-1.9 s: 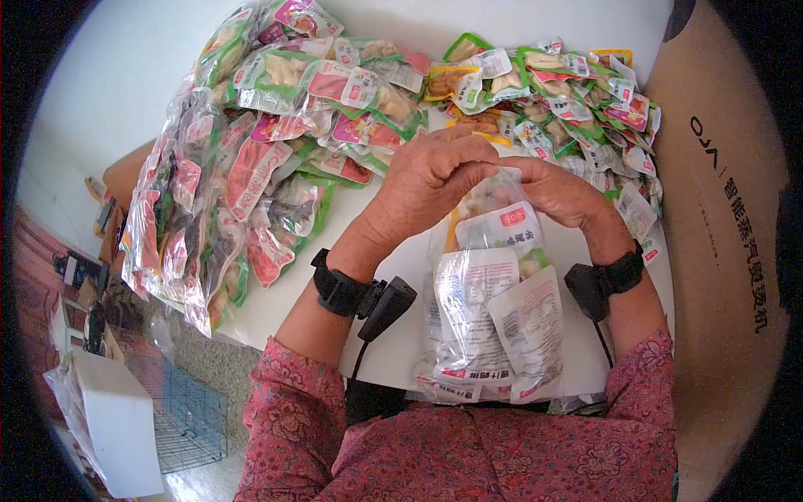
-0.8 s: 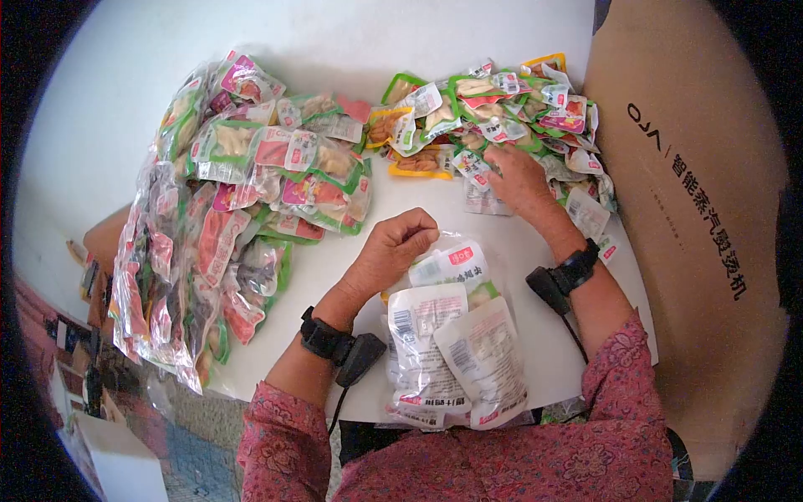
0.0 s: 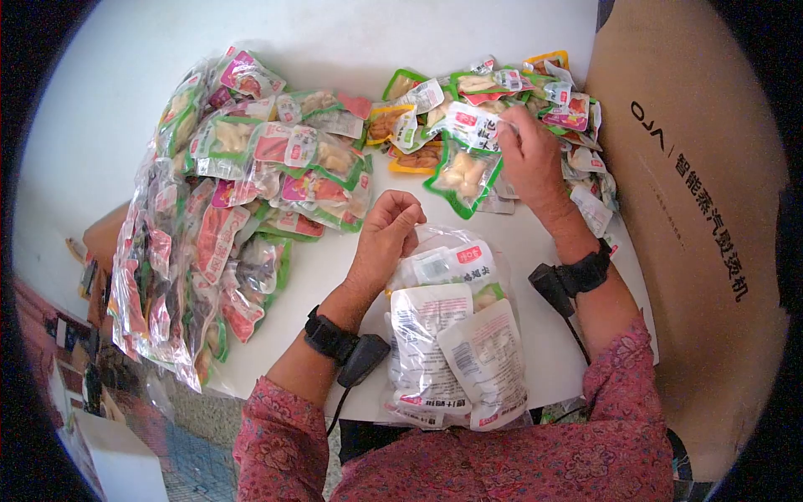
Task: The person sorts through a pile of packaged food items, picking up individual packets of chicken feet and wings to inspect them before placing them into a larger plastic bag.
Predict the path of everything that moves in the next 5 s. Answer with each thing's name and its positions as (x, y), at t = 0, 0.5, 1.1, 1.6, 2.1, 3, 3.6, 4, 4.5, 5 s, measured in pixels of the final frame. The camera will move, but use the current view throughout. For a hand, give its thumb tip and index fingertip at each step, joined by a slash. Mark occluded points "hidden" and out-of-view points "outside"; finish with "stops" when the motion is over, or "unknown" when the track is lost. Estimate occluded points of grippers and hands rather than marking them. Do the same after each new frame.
green-edged chicken feet packet: (465, 161) (448, 187) (434, 190) (432, 196) (435, 198) (430, 194) (431, 195) (432, 196) (433, 195) (424, 191)
left hand: (416, 207)/(421, 206) (440, 226)/(446, 204) (434, 221)/(436, 212) (438, 229)/(442, 215) (440, 230)/(440, 212) (432, 226)/(435, 209) (431, 227)/(435, 209) (431, 227)/(435, 207) (431, 226)/(434, 207) (427, 221)/(429, 198)
right hand: (503, 126)/(506, 123) (471, 146)/(471, 145) (448, 168)/(438, 172) (447, 171)/(434, 176) (449, 171)/(438, 179) (461, 158)/(438, 176) (463, 158)/(439, 171) stops

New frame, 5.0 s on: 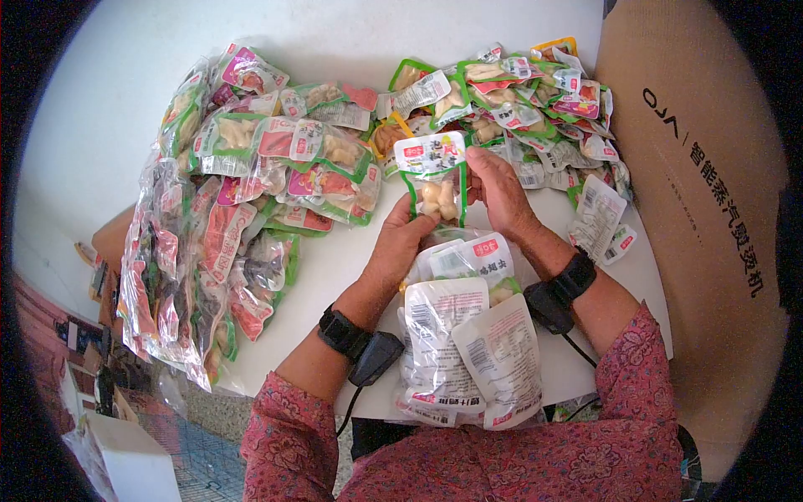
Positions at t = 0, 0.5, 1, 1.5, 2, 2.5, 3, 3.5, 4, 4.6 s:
left hand: (438, 213)/(439, 189) (428, 203)/(419, 177) (420, 195)/(415, 195) (422, 201)/(429, 195) (423, 203)/(430, 195) (417, 201)/(427, 195) (414, 197)/(427, 196) (403, 189)/(425, 201) (401, 187)/(427, 199) (423, 198)/(434, 199)
right hand: (473, 150)/(455, 162) (441, 182)/(438, 170) (461, 172)/(449, 171) (448, 181)/(446, 186) (453, 179)/(451, 185) (452, 182)/(447, 187) (453, 179)/(449, 186) (454, 179)/(449, 184) (453, 179)/(449, 183) (459, 166)/(457, 170)

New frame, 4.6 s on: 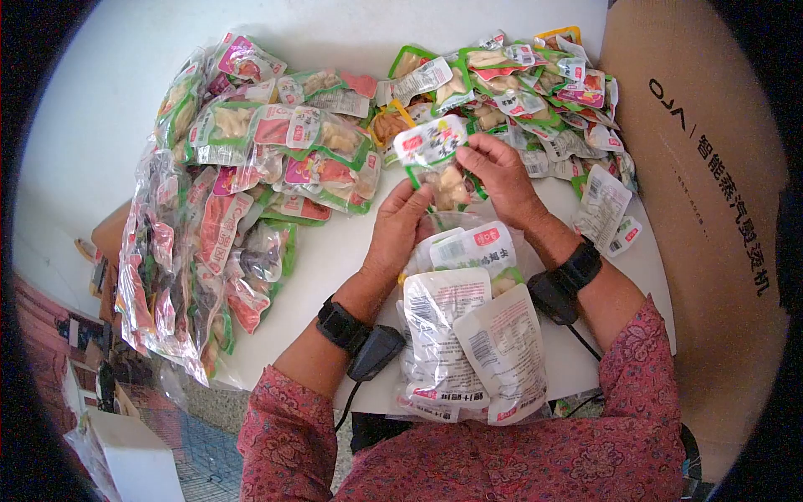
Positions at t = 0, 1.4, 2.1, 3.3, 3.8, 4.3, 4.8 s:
clear plastic bag of snack packets: (472, 319) (467, 319) (473, 318) (469, 314) (466, 314) (458, 311) (455, 333)
green-edged chicken feet packet: (442, 164) (475, 129) (443, 196) (457, 194) (428, 267) (422, 276) (430, 318)
left hand: (423, 185)/(435, 187) (434, 214)/(429, 224) (433, 193)/(426, 186) (435, 195)/(426, 189) (434, 192)/(425, 188) (428, 186)/(423, 186) (448, 193)/(442, 189)
right hand: (462, 152)/(459, 157) (499, 115)/(493, 116) (461, 157)/(446, 146) (468, 153)/(461, 146) (445, 245)/(441, 247) (441, 220)/(422, 208) (454, 286)/(427, 280)

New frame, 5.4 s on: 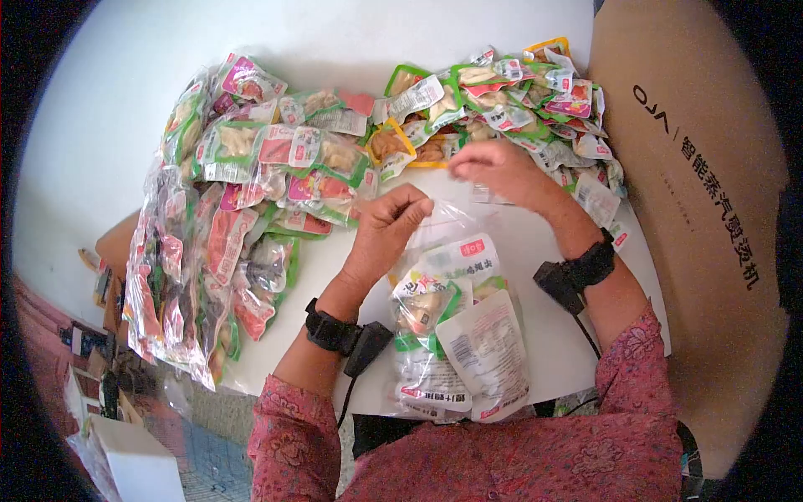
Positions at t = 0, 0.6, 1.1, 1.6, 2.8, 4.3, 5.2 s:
green-edged chicken feet packet: (424, 310) (426, 303) (431, 299) (436, 297) (428, 301) stops
yellow-edged chicken wing packet: (434, 151) (434, 151) (426, 152) (417, 165) (428, 175) (449, 178) (452, 180)
left hand: (428, 203)/(425, 216) (428, 204)/(430, 220) (437, 208)/(440, 220) (435, 210)/(438, 213) (425, 201)/(421, 191) (434, 214)/(442, 197) (436, 212)/(443, 200)
right hand: (461, 174)/(454, 169) (474, 203)/(469, 178) (435, 171)/(437, 142) (448, 168)/(441, 154) (447, 196)/(435, 188) (458, 182)/(445, 177) (461, 182)/(445, 181)

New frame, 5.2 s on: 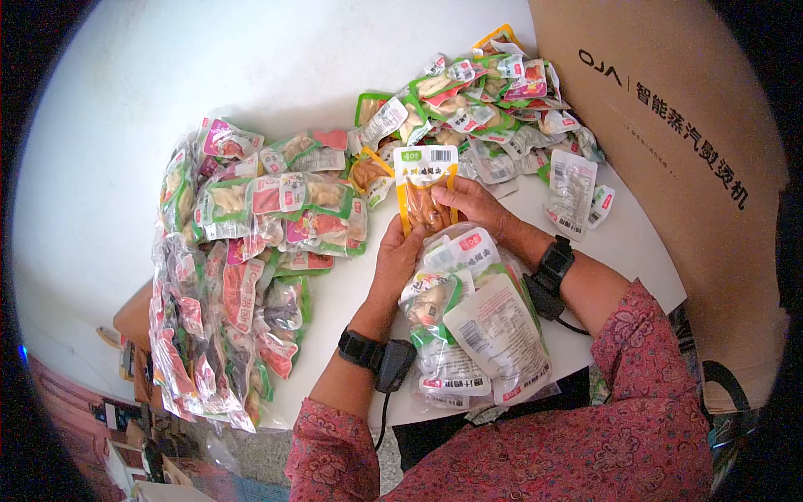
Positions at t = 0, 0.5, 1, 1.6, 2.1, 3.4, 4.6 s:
right hand: (437, 190)/(423, 193) (433, 198)/(423, 195) (434, 196)/(425, 193) (436, 192)/(426, 188) (436, 192)/(425, 187) (441, 180)/(441, 167) (442, 177)/(436, 170)

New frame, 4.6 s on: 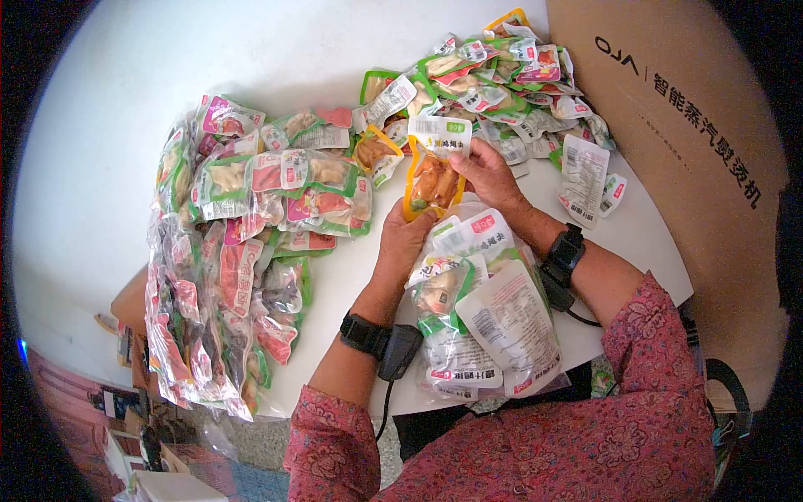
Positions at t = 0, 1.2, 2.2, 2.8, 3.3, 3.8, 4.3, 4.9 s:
yellow-edged chicken wing packet: (435, 168) (425, 170) (449, 156) (467, 178) (462, 203) (477, 202) (484, 197) (476, 205)
left hand: (433, 210)/(434, 193) (406, 196)/(405, 194) (451, 182)/(450, 180) (455, 178)/(449, 179) (448, 178)/(443, 180) (450, 178)/(443, 177) (491, 233)/(462, 224) (479, 286)/(463, 259)
right hand: (454, 155)/(447, 149) (449, 160)/(446, 146) (465, 131)/(451, 114) (471, 147)/(457, 138) (466, 174)/(452, 162) (479, 174)/(467, 168) (486, 167)/(485, 161) (483, 177)/(483, 174)

